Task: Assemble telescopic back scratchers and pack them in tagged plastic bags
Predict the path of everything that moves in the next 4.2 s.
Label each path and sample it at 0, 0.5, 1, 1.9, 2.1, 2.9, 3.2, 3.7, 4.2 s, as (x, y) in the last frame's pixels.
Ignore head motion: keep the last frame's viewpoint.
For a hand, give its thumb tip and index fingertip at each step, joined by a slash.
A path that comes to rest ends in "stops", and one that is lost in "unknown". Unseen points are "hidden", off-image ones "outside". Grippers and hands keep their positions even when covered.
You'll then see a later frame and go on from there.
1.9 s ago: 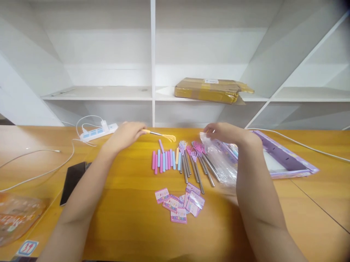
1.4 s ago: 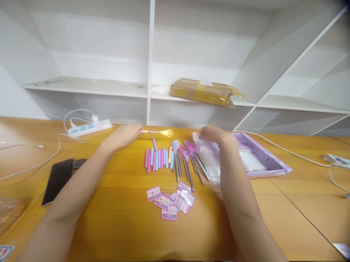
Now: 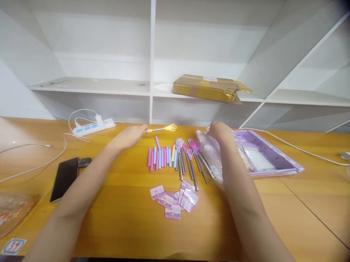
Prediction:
yellow back scratcher: (152, 130) (153, 117) (165, 123) (168, 124) (175, 119) (188, 114) (186, 120) (200, 113) (183, 116)
clear plastic bag: (211, 132) (231, 115) (194, 108) (184, 112) (188, 121) (157, 117) (161, 126) (140, 123) (155, 124)
left hand: (147, 132)/(147, 134) (154, 130)/(156, 133) (176, 148)/(172, 135) (177, 138)/(171, 147) (174, 139)/(171, 143) (161, 134)/(147, 140) (164, 145)/(147, 148) (147, 128)/(139, 110) (164, 129)/(161, 125)
right hand: (211, 133)/(211, 130) (241, 105)/(239, 103) (199, 111)/(198, 111) (166, 126)/(164, 131) (176, 118)/(172, 122) (185, 121)/(181, 120) (169, 132)/(175, 126) (184, 116)/(189, 113) (175, 121)/(172, 130)

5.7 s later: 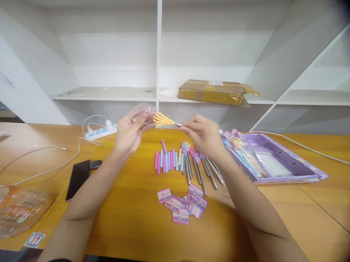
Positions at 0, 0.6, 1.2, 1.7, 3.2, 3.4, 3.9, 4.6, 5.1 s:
yellow back scratcher: (185, 126) (185, 129) (174, 128) (162, 129) (150, 123) (149, 122) (147, 119) (151, 119) (154, 122)
clear plastic bag: (143, 116) (147, 117) (143, 119) (139, 122) (123, 108) (132, 112) (140, 111) (146, 111) (150, 117)
left hand: (149, 113)/(148, 113) (157, 119)/(154, 115) (155, 117)/(155, 118) (167, 125)/(168, 127) (152, 115)/(153, 119) (164, 124)/(166, 127) (169, 128)/(170, 131) (170, 133)/(168, 127) (180, 147)/(173, 135)
right hand: (181, 128)/(177, 129) (179, 131)/(177, 132) (179, 134)/(182, 139) (176, 137)/(173, 138) (177, 141)/(183, 142) (175, 143)/(182, 140) (169, 149)/(173, 131) (175, 137)/(177, 138) (170, 139)/(180, 139)

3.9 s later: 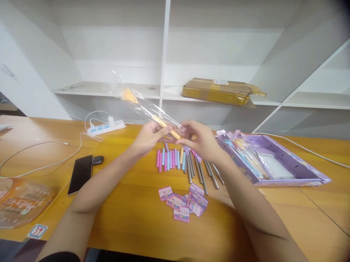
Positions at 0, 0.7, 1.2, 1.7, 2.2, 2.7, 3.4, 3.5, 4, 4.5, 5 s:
yellow back scratcher: (152, 116) (156, 116) (159, 119) (160, 117) (166, 114) (170, 171) (156, 200) (160, 206) (156, 205) (162, 215) (164, 216)
clear plastic bag: (145, 108) (152, 108) (155, 114) (158, 112) (164, 106) (172, 162) (156, 196) (160, 201) (156, 200) (162, 211) (164, 212)
pink tag card: (166, 193) (166, 193) (166, 193) (166, 193) (166, 193) (166, 193) (170, 192) (170, 192) (171, 172) (168, 172) (170, 169)
left hand: (174, 126)/(174, 129) (175, 131)/(172, 125) (185, 145)/(177, 133) (183, 145)/(181, 140) (177, 142)/(183, 127) (168, 182)/(167, 187) (163, 174)/(158, 185) (165, 179)/(160, 191) (153, 160)/(157, 163) (160, 161)/(166, 169) (163, 163)/(173, 168)
right hand: (174, 147)/(178, 129) (180, 135)/(182, 136) (175, 138)/(184, 138) (177, 138)/(182, 137) (174, 137)/(175, 151) (169, 189)/(173, 190) (171, 198)/(174, 194) (170, 195)/(171, 183) (174, 177)/(176, 179) (175, 178)/(172, 181) (174, 175)/(173, 176)

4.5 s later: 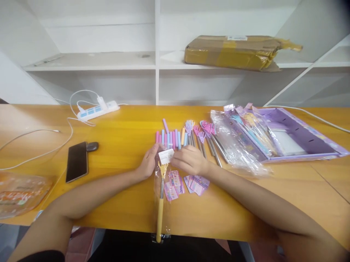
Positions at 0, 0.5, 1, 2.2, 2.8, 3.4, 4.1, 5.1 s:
pink tag card: (166, 156) (169, 152) (165, 157) (175, 144) (173, 149) (176, 154) (169, 151) (170, 153)
left hand: (157, 144)/(165, 152) (161, 146)/(173, 150) (159, 145)/(169, 150) (167, 148)/(173, 154) (170, 152)/(174, 154) (176, 159)/(175, 157) (170, 151)/(169, 150) (166, 148)/(167, 148)
right hand: (174, 161)/(171, 164) (173, 157)/(172, 159) (170, 159)/(172, 163) (177, 146)/(179, 151) (175, 150)/(176, 155) (177, 154)/(178, 159) (175, 152)/(168, 149) (176, 154)/(167, 148)

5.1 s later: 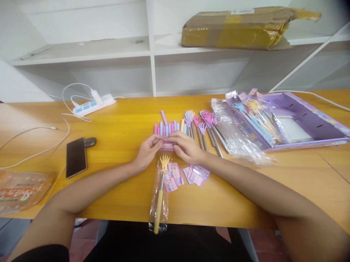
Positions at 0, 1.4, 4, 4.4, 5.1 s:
yellow back scratcher: (161, 191) (161, 192) (263, 115) stops
clear plastic bag: (161, 188) (161, 189) (261, 112) stops
pink tag card: (167, 146) (167, 143) (249, 88) stops
pink claw on metal rod: (217, 131) (217, 131) (217, 131) (217, 131) (219, 124)
left hand: (163, 141)/(165, 141) (170, 146)/(170, 145) (162, 148)/(164, 146) (150, 134)/(152, 135) (153, 138)/(150, 134)

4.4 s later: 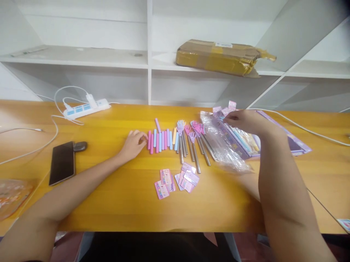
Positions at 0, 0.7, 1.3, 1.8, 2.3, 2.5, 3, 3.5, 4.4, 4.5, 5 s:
pink handle sleeve: (149, 140) (146, 139) (151, 138) (152, 142) (151, 143) (150, 142) (151, 149) (150, 150) (152, 155) (152, 154) (154, 151)
pink claw on metal rod: (205, 140) (208, 135) (188, 129) (185, 133) (185, 135) (186, 137) (189, 138) (186, 143) (185, 149) (186, 148) (186, 140)
left hand: (144, 141)/(147, 142) (147, 145)/(145, 141) (149, 140)/(144, 147) (150, 143)/(151, 145) (150, 144)/(152, 143) (149, 145)/(152, 142) (151, 151)/(155, 149) (151, 153)/(155, 153) (153, 156)/(158, 154) (154, 156)/(158, 154) (157, 153)/(161, 151)

